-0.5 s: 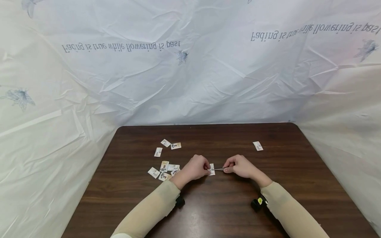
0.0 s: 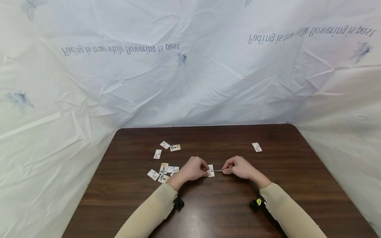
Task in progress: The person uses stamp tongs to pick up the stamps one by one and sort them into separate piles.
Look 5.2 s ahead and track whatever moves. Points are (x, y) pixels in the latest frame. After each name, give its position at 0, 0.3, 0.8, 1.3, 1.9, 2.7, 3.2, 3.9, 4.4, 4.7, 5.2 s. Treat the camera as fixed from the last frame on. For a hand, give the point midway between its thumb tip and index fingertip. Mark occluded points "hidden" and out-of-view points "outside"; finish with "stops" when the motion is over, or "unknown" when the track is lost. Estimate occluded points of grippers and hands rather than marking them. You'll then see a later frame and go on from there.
metal stamp tongs: (221, 171) (221, 171) (221, 169) (221, 167) (223, 166) (228, 161) (232, 161) (230, 164) (231, 163) (230, 165) (230, 167)
white postage stamp: (211, 171) (210, 171) (210, 169) (211, 167) (211, 164) (217, 159) (219, 164) stops
left hand: (211, 174) (210, 175) (207, 175) (197, 169) (181, 164) (159, 159) (156, 156) (183, 156) (217, 167) stops
right hand: (224, 173) (225, 173) (225, 171) (225, 169) (226, 168) (232, 164) (237, 163) (236, 165) (236, 166) (235, 167) (233, 169)

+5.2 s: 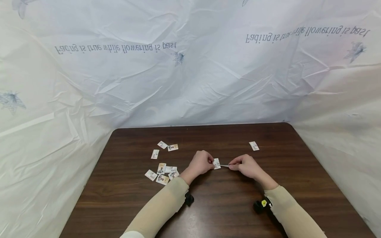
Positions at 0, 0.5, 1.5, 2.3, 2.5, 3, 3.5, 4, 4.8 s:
metal stamp tongs: (227, 166) (227, 166) (234, 158) (243, 157) (243, 157) (248, 156) (263, 155) (270, 153) (271, 153)
white postage stamp: (217, 163) (216, 163) (223, 153) (233, 151) (233, 151) (237, 149) (252, 149) (261, 146) (260, 147)
left hand: (216, 166) (216, 166) (170, 154) (154, 156) stops
right hand: (231, 168) (232, 168) (238, 161) (248, 160) (248, 160) (252, 158) (268, 158) (276, 155) (278, 155)

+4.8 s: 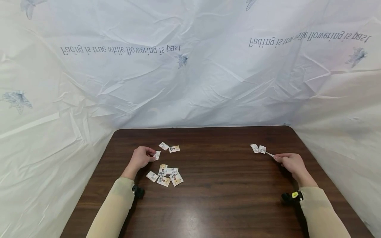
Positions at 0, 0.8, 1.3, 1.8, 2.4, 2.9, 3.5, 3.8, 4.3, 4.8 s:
metal stamp tongs: (272, 155) (272, 157) (273, 156) (274, 154) (257, 147) (225, 150) (193, 156) (181, 158) (170, 157) (166, 156)
right hand: (279, 158) (280, 161) (281, 160) (282, 159) (263, 149) (230, 152) (197, 158) (183, 160) (171, 159) (168, 158)

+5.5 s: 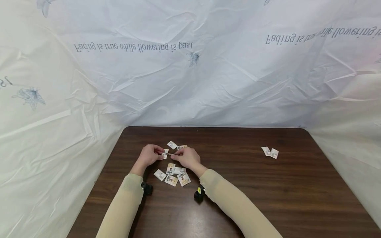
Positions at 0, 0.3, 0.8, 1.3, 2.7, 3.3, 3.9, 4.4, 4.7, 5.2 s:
metal stamp tongs: (171, 155) (171, 156) (172, 156) (171, 156) (172, 155) (174, 154) (187, 157) (201, 159) (207, 159) (212, 162)
white postage stamp: (165, 154) (165, 154) (165, 154) (165, 153) (165, 153) (167, 153) (178, 154) (192, 156) (198, 156) (203, 159)
left hand: (164, 156) (164, 156) (164, 156) (163, 156) (164, 155) (165, 154) (174, 153) (181, 153) (184, 154) (186, 155)
right hand: (173, 157) (173, 158) (174, 158) (174, 158) (174, 158) (176, 157) (189, 160) (203, 162) (209, 163) (215, 165)

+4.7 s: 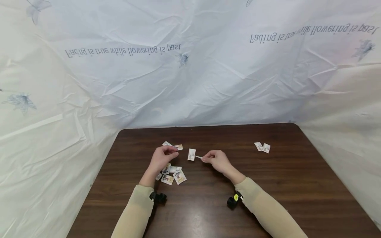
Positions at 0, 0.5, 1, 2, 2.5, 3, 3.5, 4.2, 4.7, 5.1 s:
metal stamp tongs: (201, 157) (205, 160) (220, 158) (252, 154) (260, 153) (267, 154) (271, 156) stops
white postage stamp: (192, 155) (197, 158) (210, 155) (243, 149) (251, 148) (258, 150) (262, 151) stops
left hand: (178, 153) (180, 154) (184, 154) (186, 150) (173, 146) (166, 144) stops
right hand: (203, 161) (209, 163) (223, 161) (256, 157) (265, 157) (272, 158) (276, 160) stops

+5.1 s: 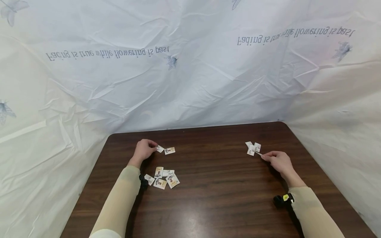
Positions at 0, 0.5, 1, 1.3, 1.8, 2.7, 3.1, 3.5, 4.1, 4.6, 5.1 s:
metal stamp tongs: (261, 154) (261, 156) (261, 157) (261, 157) (250, 154) (178, 157) (167, 159) (166, 156) (165, 154) stops
right hand: (266, 158) (266, 160) (268, 161) (268, 162) (256, 158) (180, 160) (170, 160) (169, 159) (167, 157) stops

